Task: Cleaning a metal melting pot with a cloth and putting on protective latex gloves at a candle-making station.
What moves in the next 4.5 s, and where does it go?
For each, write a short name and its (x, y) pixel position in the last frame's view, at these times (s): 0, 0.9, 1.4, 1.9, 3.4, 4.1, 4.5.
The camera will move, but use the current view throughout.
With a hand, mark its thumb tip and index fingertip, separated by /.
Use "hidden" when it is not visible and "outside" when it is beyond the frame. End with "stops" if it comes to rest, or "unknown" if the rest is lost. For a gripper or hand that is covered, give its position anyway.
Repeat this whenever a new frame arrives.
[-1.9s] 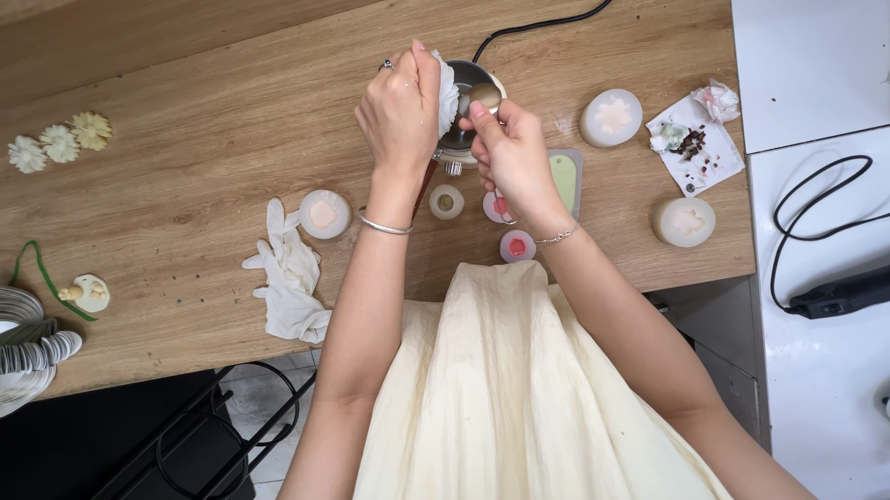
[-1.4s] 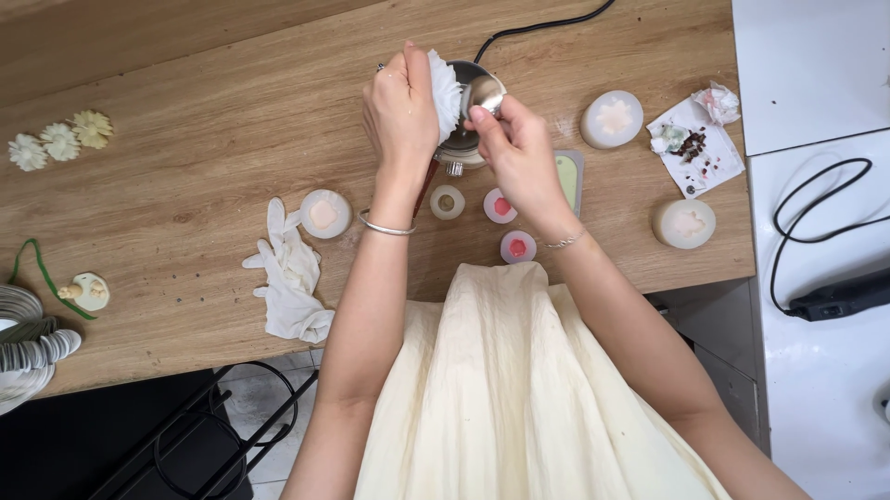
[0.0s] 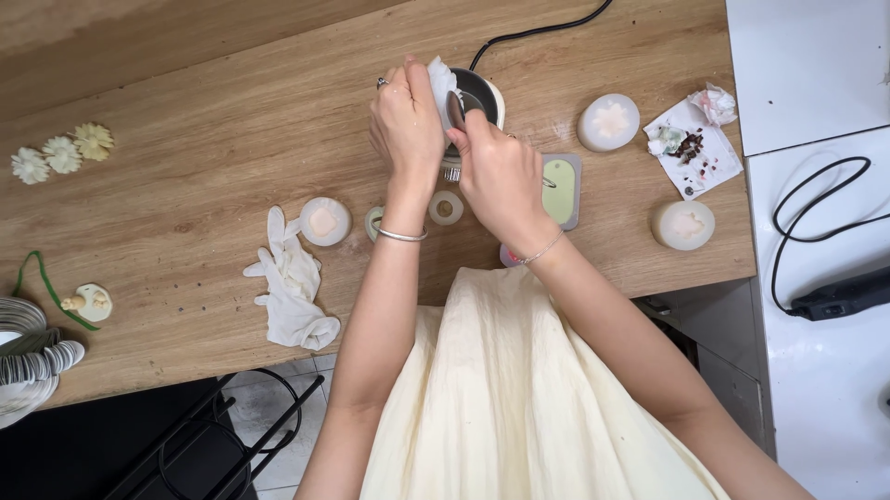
white flower-shaped silicone mold: (439, 86) (432, 138) (436, 137) (436, 137) (438, 137) (439, 133) (444, 130)
metal spoon with wire handle: (456, 110) (464, 108) (465, 105) (464, 111) (465, 112) (474, 94) (479, 93)
left hand: (409, 56)/(424, 82) (436, 77)/(420, 118) (438, 76)/(421, 118) (436, 68)/(418, 122) (432, 77)/(419, 107) (430, 74)/(420, 107) (428, 68)/(418, 100)
right hand: (451, 131)/(470, 137) (472, 123)/(493, 126) (481, 116)/(489, 115) (476, 119)/(489, 118) (487, 112)/(492, 114) (470, 117)/(477, 124) (469, 106)/(467, 120)

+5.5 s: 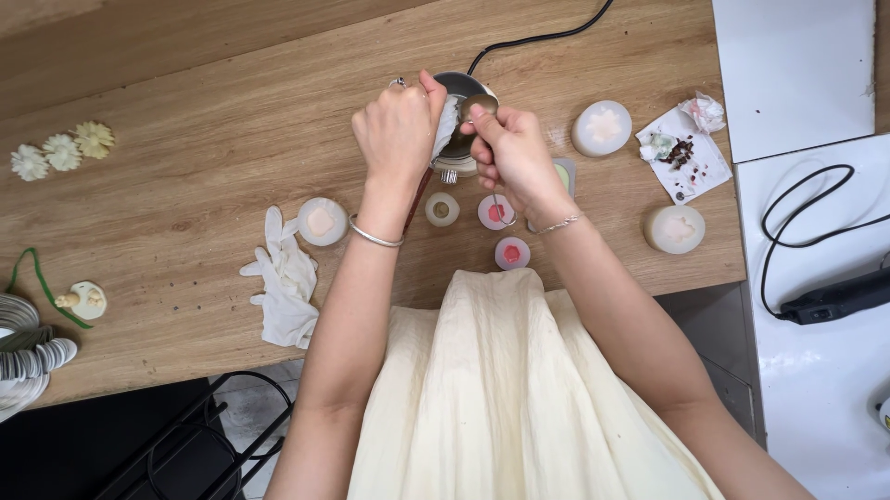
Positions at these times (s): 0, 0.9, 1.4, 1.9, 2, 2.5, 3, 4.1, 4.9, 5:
white flower-shaped silicone mold: (445, 125) (444, 123) (446, 126) (444, 128) (447, 124) (445, 123) (446, 118) (443, 129) (466, 124) (462, 131)
metal spoon with wire handle: (480, 108) (472, 109) (484, 105) (468, 110) (484, 103) (487, 110) (477, 116) (494, 98) (515, 93) (501, 99)
left hand: (426, 74)/(415, 113) (424, 73)/(415, 111) (425, 74)/(418, 112) (425, 74)/(418, 112) (424, 74)/(418, 112) (424, 73)/(417, 107) (427, 72)/(420, 107) (421, 86)/(442, 116) (490, 127)/(460, 103) (462, 109)/(456, 107)
right hand: (472, 109)/(465, 136) (461, 123)/(465, 142) (473, 121)/(484, 127) (460, 126)/(471, 142) (468, 120)/(474, 132) (474, 125)/(476, 142) (481, 113)/(472, 138) (461, 138)/(468, 119) (482, 123)/(485, 105) (475, 126)/(474, 114)

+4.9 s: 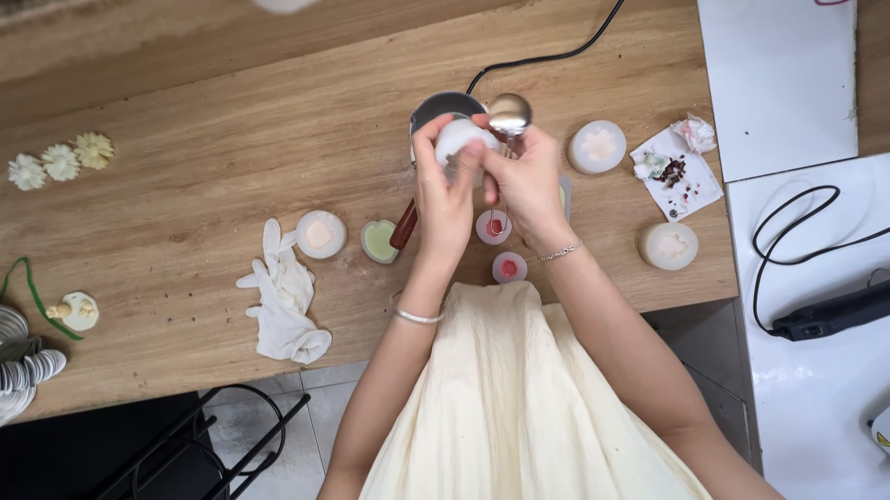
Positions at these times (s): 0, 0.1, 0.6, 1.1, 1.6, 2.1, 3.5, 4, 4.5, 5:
white flower-shaped silicone mold: (462, 143) (458, 150) (466, 168) (473, 172) (464, 168) (472, 173) (423, 118) (417, 116) (418, 128) (426, 127)
metal spoon with wire handle: (509, 114) (496, 119) (525, 133) (536, 134) (515, 108) (505, 107) (464, 137) (468, 141) (478, 133) (466, 137)
left hand: (486, 148)/(456, 123) (459, 130)/(452, 127) (439, 118)/(464, 133) (454, 116)/(471, 130) (441, 118)/(491, 105) (444, 114)/(484, 135) (423, 88)/(429, 113) (399, 81)/(410, 108) (387, 86)/(421, 98) (394, 88)/(427, 109)
right hand: (477, 142)/(481, 125) (471, 145)/(469, 134) (487, 137)/(483, 152) (497, 132)/(490, 147) (478, 126)/(476, 141) (477, 124)/(477, 144) (457, 143)/(451, 162) (465, 151)/(475, 162) (469, 145)/(484, 155) (455, 136)/(463, 152)

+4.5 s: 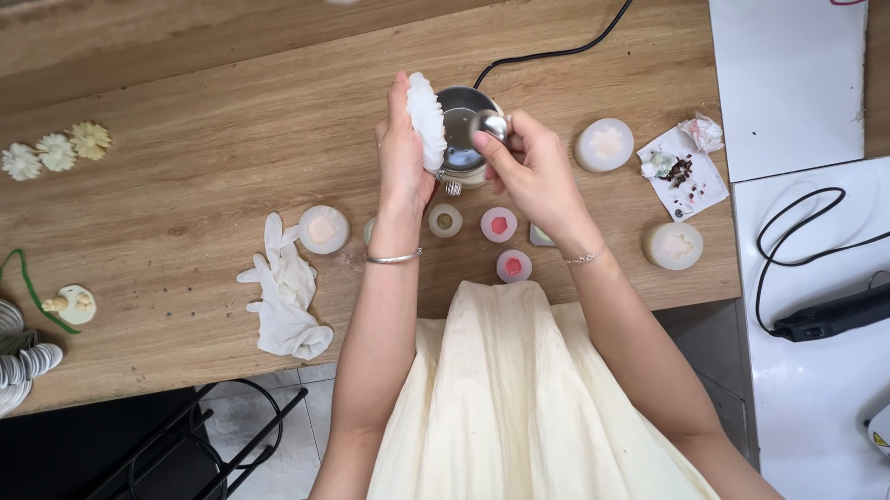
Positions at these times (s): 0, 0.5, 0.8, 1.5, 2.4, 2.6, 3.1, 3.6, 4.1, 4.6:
white flower-shaped silicone mold: (426, 121) (434, 120) (433, 116) (429, 124) (440, 132) (439, 132) (436, 126) (442, 129) stops
metal spoon with wire handle: (488, 128) (476, 131) (482, 127) (511, 153) (472, 120) (478, 119) (467, 129) (475, 125) (492, 118) (488, 114)
left hand: (396, 77)/(430, 90) (403, 80)/(436, 102) (402, 77)/(434, 101) (405, 81)/(437, 105) (421, 85)/(447, 113) (421, 85)/(447, 110) (415, 81)/(443, 104) (421, 82)/(448, 105) (420, 81)/(455, 110) (425, 83)/(460, 117)
right hand: (479, 139)/(493, 150) (465, 130)/(472, 146) (471, 123)/(475, 141) (500, 154)/(509, 170) (467, 130)/(487, 132) (471, 128)/(484, 129) (468, 121)/(472, 144) (477, 115)/(483, 141) (488, 114)/(489, 135) (485, 118)/(489, 132)

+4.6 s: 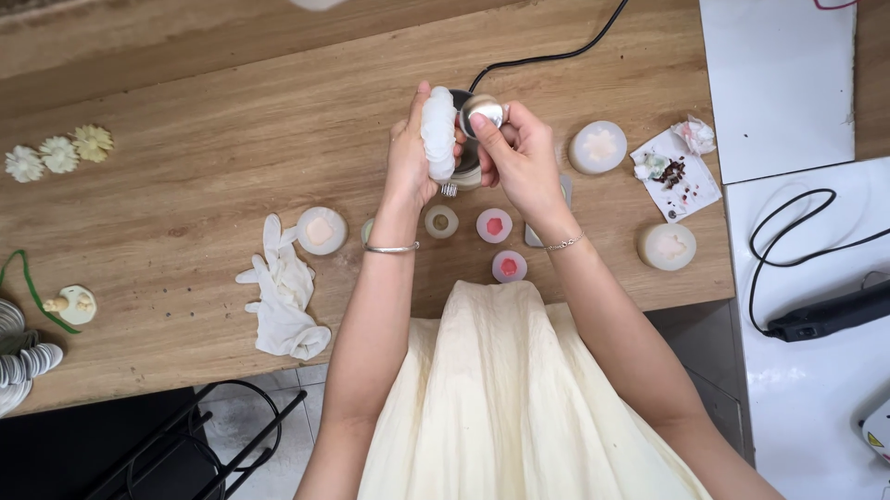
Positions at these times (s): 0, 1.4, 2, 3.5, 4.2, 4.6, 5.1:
metal spoon with wire handle: (481, 115) (471, 153) (479, 154) (468, 155) (464, 146) (467, 136) (470, 127)
left hand: (420, 86)/(454, 119) (402, 89)/(430, 98) (403, 87)/(431, 89) (419, 92)/(438, 97) (412, 94)/(431, 95) (429, 97)/(443, 97) (426, 92)/(449, 95)
right hand: (479, 119)/(482, 133) (465, 171)/(473, 143) (469, 169)/(479, 142) (462, 173)/(468, 138) (456, 167)/(458, 128) (457, 157)/(459, 115) (464, 144)/(467, 107)

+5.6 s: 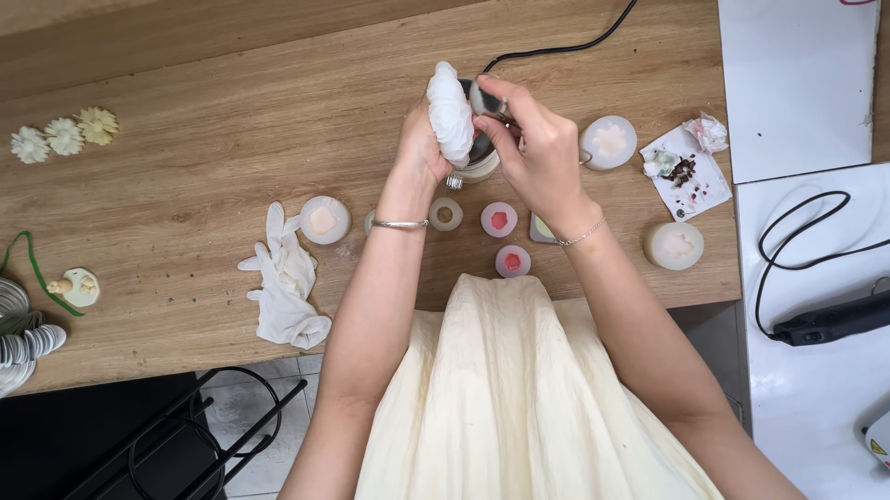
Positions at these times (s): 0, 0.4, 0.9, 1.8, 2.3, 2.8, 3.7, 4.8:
white flower-shaped silicone mold: (449, 114) (449, 113) (445, 116) (433, 121) (436, 119) (439, 117) (448, 117) (449, 119)
metal spoon with wire handle: (485, 99) (484, 95) (475, 100) (515, 119) (480, 95) (479, 98) (482, 97) (468, 111)
left hand: (436, 75)/(459, 87) (434, 74)/(457, 85) (433, 75)/(456, 86) (426, 79)/(442, 83) (436, 89)/(449, 99) (436, 91)/(450, 97) (426, 58)/(425, 101) (421, 65)/(426, 98)
right hand: (476, 121)/(480, 82) (476, 118)/(482, 77) (468, 122)/(471, 89) (509, 134)/(519, 105) (478, 116)/(489, 71) (479, 118)/(493, 72) (487, 116)/(482, 82) (473, 128)/(472, 92)

